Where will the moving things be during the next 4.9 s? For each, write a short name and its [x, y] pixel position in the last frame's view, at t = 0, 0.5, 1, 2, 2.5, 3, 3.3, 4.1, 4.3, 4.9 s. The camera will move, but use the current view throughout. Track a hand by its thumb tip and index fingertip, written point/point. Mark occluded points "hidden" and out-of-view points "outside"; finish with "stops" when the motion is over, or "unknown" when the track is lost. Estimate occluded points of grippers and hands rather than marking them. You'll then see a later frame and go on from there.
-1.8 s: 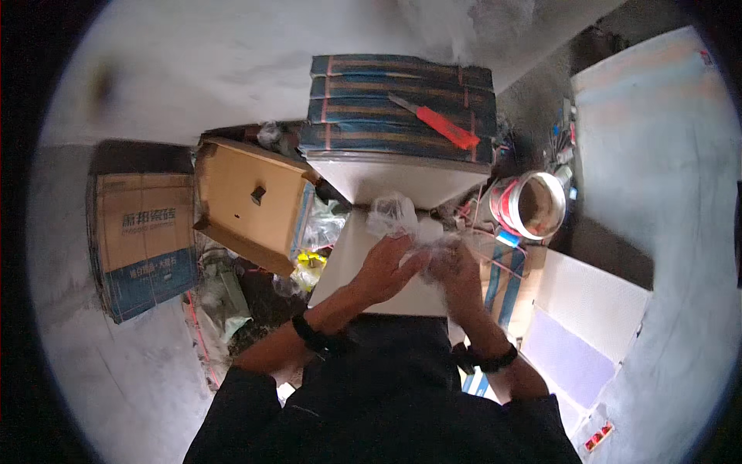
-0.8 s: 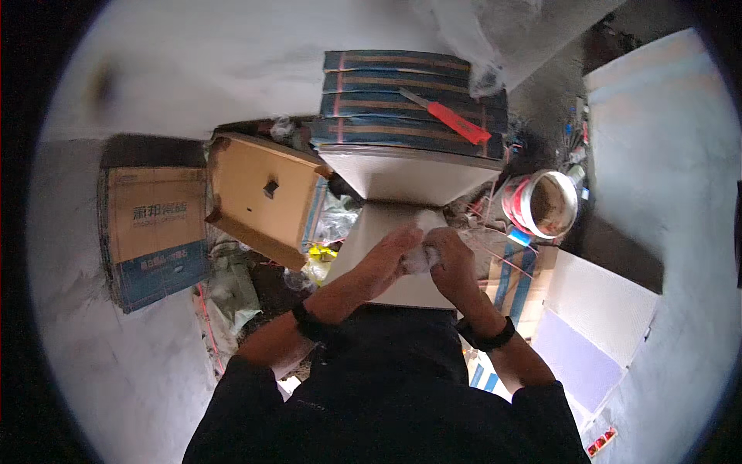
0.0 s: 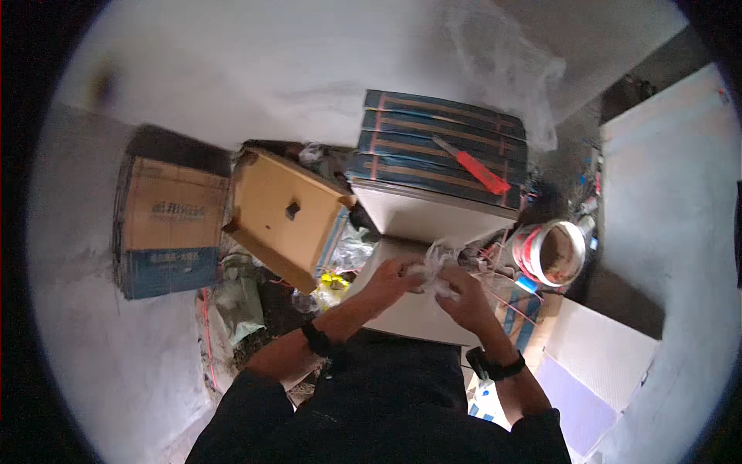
clear plastic film: [435, 269] [304, 172] [344, 207] hidden hidden hidden hidden hidden hidden hidden
large white ceramic tile: [412, 296] [412, 296] [483, 327] outside outside outside outside outside stops
left hand: [415, 271]/[416, 255] [265, 211]/[249, 191] [324, 319]/[330, 304] [485, 437]/[485, 422] outside/[549, 459] [558, 461]/[552, 457] [557, 459]/[551, 457] [545, 454]/[544, 450] stops
right hand: [444, 296]/[445, 273] [488, 318]/[493, 307] [458, 331]/[462, 318] [483, 458]/[484, 454] outside outside outside outside stops

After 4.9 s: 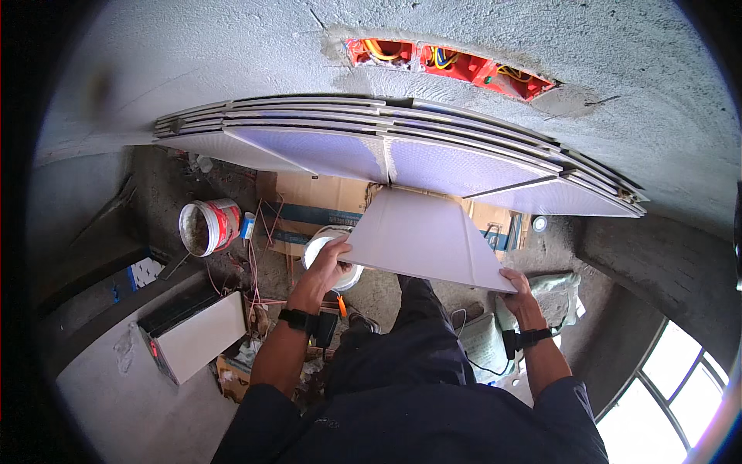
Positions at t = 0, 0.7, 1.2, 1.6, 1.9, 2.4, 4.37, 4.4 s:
large white ceramic tile: [422, 235] [424, 231] [425, 225] [439, 209] [446, 189] [451, 181] stops
left hand: [350, 246]/[357, 238] [350, 237]/[357, 233] [354, 230]/[357, 226] [352, 192]/[367, 199] [367, 165]/[369, 171] [369, 149]/[361, 157] [380, 148]/[367, 158] [380, 148]/[367, 157]
right hand: [504, 269]/[497, 271] [506, 261]/[501, 266] [511, 251]/[509, 256] [528, 222]/[517, 227] [547, 199]/[520, 201] [545, 188]/[523, 190] [536, 191]/[541, 193] [536, 190]/[542, 192]

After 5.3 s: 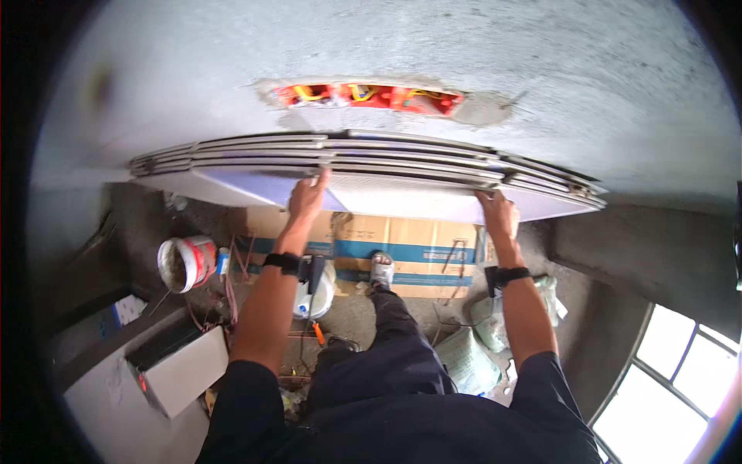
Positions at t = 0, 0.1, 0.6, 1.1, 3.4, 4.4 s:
large white ceramic tile: [403, 197] [409, 196] [404, 197] [401, 199] [349, 244] [349, 244]
large white ceramic tile: [189, 371] [189, 371] [189, 371] [189, 371] [171, 393] [163, 395]
left hand: [340, 169]/[324, 184] [334, 171]/[320, 187] [321, 214]/[315, 226] [278, 303]/[280, 307] [171, 391]/[162, 387] [174, 389]/[160, 386]
right hand: [486, 195]/[498, 204] [482, 194]/[494, 203] [485, 221]/[494, 229] [481, 184]/[483, 196] [332, 406]/[339, 406] [223, 354]/[226, 348]

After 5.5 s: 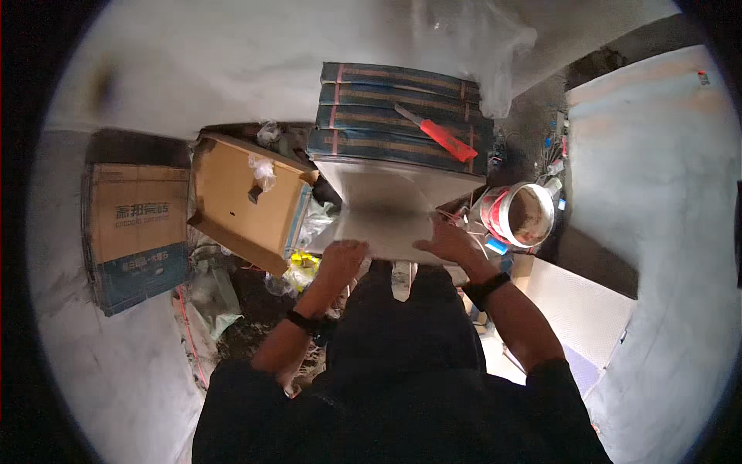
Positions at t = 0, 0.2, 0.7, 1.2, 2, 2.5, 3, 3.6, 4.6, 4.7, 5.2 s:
large white ceramic tile: [385, 230] [386, 237] [390, 247] [396, 249] [395, 261] stops
clear plastic film: [408, 203] [413, 205] [423, 216] [439, 219] [435, 237] [416, 245] [396, 217] [394, 220] [417, 240] [410, 231] [402, 237]
left hand: [363, 254]/[368, 243] [360, 272]/[362, 267] [354, 290]/[360, 276] [351, 299]/[358, 280] [367, 255]/[364, 234] [418, 260]/[427, 236] [384, 205]/[390, 206] [379, 243]/[377, 210] [411, 269]/[415, 254] [397, 254]/[398, 231] [402, 240]/[403, 223]
right hand: [421, 244]/[438, 219] [422, 236]/[428, 222] [458, 233]/[461, 235] [464, 236]/[471, 233] [449, 270]/[453, 266] [429, 253]/[429, 251] [419, 250]/[433, 216] [410, 237]/[410, 230] [420, 245]/[414, 237] [413, 255]/[410, 248] [423, 266]/[420, 252]

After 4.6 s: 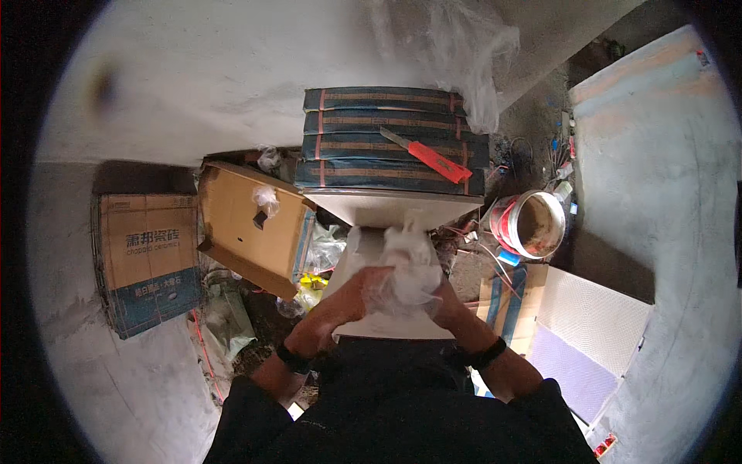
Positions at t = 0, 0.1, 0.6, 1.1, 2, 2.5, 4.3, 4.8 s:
large white ceramic tile: [392, 296] [392, 296] [392, 296] [392, 296] [392, 296] [392, 296] [392, 283] [379, 309]
clear plastic film: [406, 273] [398, 264] [393, 270] [390, 274] [380, 261] [395, 272] hidden hidden
left hand: [401, 303]/[407, 287] [387, 287]/[388, 263] [390, 273]/[393, 255] [378, 261]/[390, 251] [379, 246]/[392, 243] [381, 236]/[413, 232] [326, 304]/[331, 295] [315, 292]/[321, 281]
right hand: [411, 276]/[406, 268] [404, 287]/[402, 279] [417, 297]/[413, 282] [408, 287]/[405, 256] [416, 280]/[423, 251] [391, 304]/[390, 269] [452, 306]/[448, 304] [432, 364]/[435, 353]

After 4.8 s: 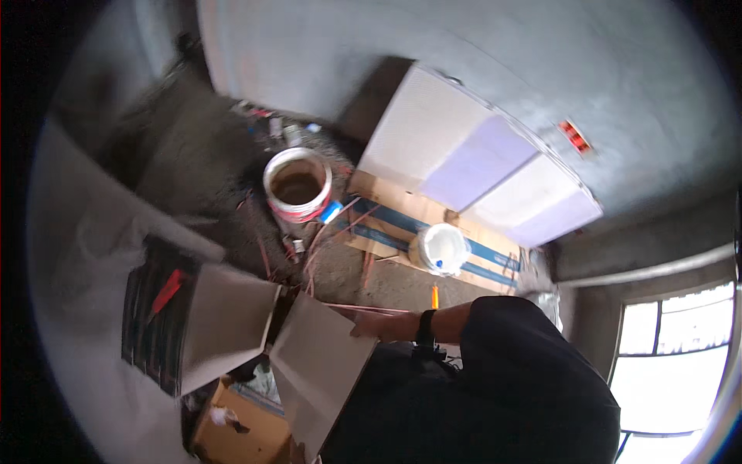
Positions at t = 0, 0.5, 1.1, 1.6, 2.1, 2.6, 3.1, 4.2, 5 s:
large white ceramic tile: [319, 365] [416, 359] [536, 348] [553, 300] [526, 225] [496, 187] [492, 183] [489, 177] [492, 172]
left hand: [294, 414]/[286, 405] [360, 394]/[358, 384] [534, 338]/[529, 333] [550, 283]/[543, 282] [493, 221]/[491, 216] [472, 172]/[466, 175] [463, 165]/[458, 168] [459, 164]/[454, 158] [471, 160]/[471, 152]
right hand: [376, 337]/[363, 332] [462, 371]/[458, 362] [554, 398]/[549, 398] [581, 348]/[576, 349] [557, 256]/[553, 257] [523, 218]/[520, 220] [518, 210]/[514, 212] [515, 202]/[512, 205] [516, 201]/[513, 204]

